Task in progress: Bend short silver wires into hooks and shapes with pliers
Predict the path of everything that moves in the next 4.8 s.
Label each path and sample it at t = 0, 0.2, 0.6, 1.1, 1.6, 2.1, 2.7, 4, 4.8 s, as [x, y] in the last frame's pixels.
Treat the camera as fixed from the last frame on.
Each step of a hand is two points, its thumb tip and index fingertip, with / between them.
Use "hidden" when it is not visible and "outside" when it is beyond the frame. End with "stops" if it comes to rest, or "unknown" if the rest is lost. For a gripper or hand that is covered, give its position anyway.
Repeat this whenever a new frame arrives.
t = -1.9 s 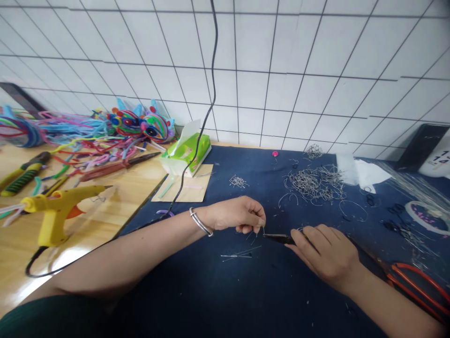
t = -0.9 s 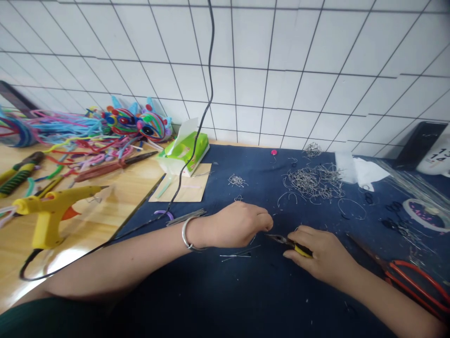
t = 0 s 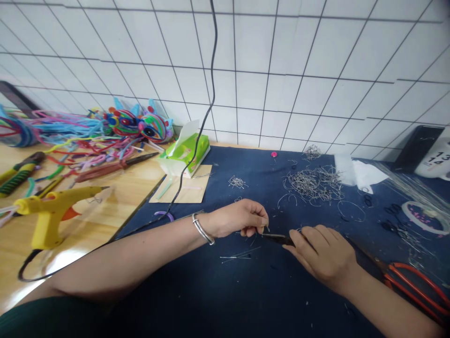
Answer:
short bent silver wire: [266, 230] [267, 230] [266, 232] [266, 229] [268, 232] [258, 224] hidden hidden hidden
short bent silver wire: [251, 238] [251, 238] [251, 238] [251, 238] [251, 238] [251, 238] [251, 237] [263, 224] [263, 228]
left hand: [269, 223]/[268, 227] [269, 225]/[268, 229] [269, 226]/[268, 230] [269, 222]/[269, 226] [260, 225]/[270, 231] [255, 216]/[261, 222] [252, 226]/[253, 228] [265, 216]/[265, 218] [266, 220]/[265, 221]
right hand: [294, 248]/[292, 234] [294, 249]/[291, 234] [293, 249]/[291, 235] [292, 250]/[290, 236] [288, 252]/[287, 241] [285, 254]/[285, 239] [287, 250]/[286, 237] [297, 242]/[295, 228] [298, 245]/[295, 231]

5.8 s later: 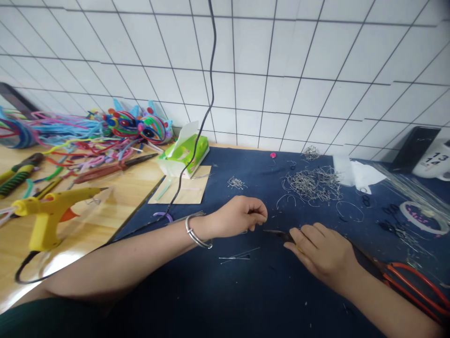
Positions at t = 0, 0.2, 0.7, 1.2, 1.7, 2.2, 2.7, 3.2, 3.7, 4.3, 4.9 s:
yellow-handled needle-nose pliers: [288, 238] [290, 240] [291, 240] [289, 236] [286, 241] [286, 242] [288, 246] [290, 248] [286, 244] stops
short bent silver wire: [263, 225] [265, 225] [265, 224] [265, 222] [266, 231] [266, 232] [267, 231] [267, 233] [237, 217] hidden hidden
left hand: [264, 219]/[264, 223] [263, 218]/[266, 226] [262, 219]/[268, 226] [266, 214]/[264, 218] [269, 224]/[268, 229] [270, 225]/[267, 229] [269, 222]/[268, 227] [263, 228]/[271, 234] [243, 211]/[247, 219] [245, 230]/[247, 233] [250, 226]/[252, 235]
right hand: [293, 246]/[292, 233] [292, 246]/[291, 234] [290, 246]/[289, 235] [294, 244]/[294, 229] [292, 249]/[291, 234] [293, 249]/[290, 236] [290, 251]/[288, 238] [287, 254]/[286, 246] [285, 253]/[284, 238] stops

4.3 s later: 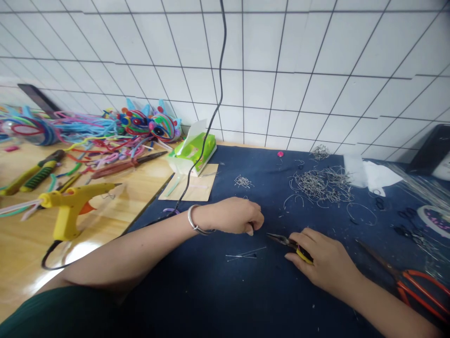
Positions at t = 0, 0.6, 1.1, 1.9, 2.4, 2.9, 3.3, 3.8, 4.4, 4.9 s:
short U-shaped silver wire: [252, 234] [255, 237] [260, 228] [266, 233] [266, 233] [269, 231] [271, 230] [274, 229] [275, 232] [274, 233]
left hand: [253, 230]/[255, 233] [258, 226]/[260, 235] [263, 219]/[263, 225] [270, 225]/[267, 230] [270, 224]/[268, 229] [265, 229]/[274, 235] [267, 224]/[271, 228] [278, 221]/[274, 226] [279, 226]/[275, 231] [279, 226]/[275, 231]
right hand: [293, 254]/[291, 239] [293, 255]/[291, 240] [297, 250]/[295, 237] [302, 249]/[298, 237] [300, 251]/[297, 238] [295, 257]/[294, 249] [295, 254]/[294, 243] [303, 248]/[301, 235] stops

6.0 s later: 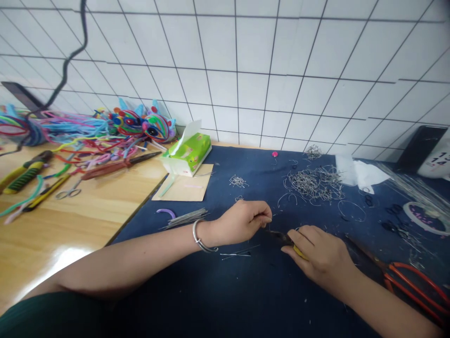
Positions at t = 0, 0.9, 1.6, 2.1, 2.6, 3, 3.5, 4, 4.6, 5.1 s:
short U-shaped silver wire: [247, 236] [247, 236] [247, 236] [246, 237] [261, 230] [260, 231] [258, 233] hidden hidden [266, 228]
left hand: [266, 218]/[270, 223] [265, 219]/[269, 224] [249, 224]/[253, 226] [249, 229]/[248, 232] [261, 222]/[264, 227] [262, 225]/[263, 228] [263, 226]/[265, 228] [262, 226]/[272, 231] [263, 214]/[267, 215] [270, 220]/[268, 219]

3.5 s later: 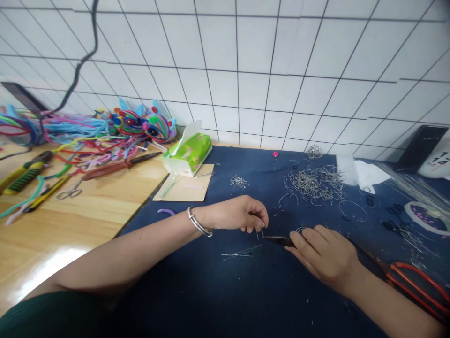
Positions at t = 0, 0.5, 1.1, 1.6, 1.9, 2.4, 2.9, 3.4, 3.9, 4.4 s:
short U-shaped silver wire: [260, 234] hidden hidden [268, 229] [268, 233] [266, 236] [266, 234] [266, 230] [269, 234] hidden
left hand: [265, 226]/[266, 228] [264, 226]/[274, 231] [264, 214]/[269, 215] [272, 220]/[270, 219] [273, 224]/[271, 223] [272, 228]/[271, 226] [272, 223]/[271, 222] [270, 219]/[273, 222] [268, 225]/[276, 229] [270, 218]/[274, 217]

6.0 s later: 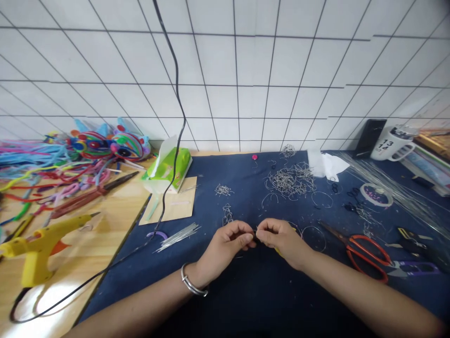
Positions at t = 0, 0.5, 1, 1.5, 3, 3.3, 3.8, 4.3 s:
yellow-handled needle-nose pliers: [292, 226] [292, 226] [292, 226] [292, 226] [292, 226] [292, 226] [292, 226] [265, 237]
left hand: [252, 233]/[253, 234] [249, 234]/[254, 241] [253, 240]/[251, 253] [253, 240]/[253, 252] [221, 218]/[220, 217] [227, 224]/[231, 208] [216, 204]/[221, 199] [212, 227]/[213, 225]
right hand: [259, 233]/[260, 237] [259, 234]/[258, 239] [257, 242]/[258, 248] [256, 241]/[256, 249] [286, 198]/[282, 193] [280, 204]/[277, 194] [281, 215]/[279, 210] [280, 236]/[278, 231]

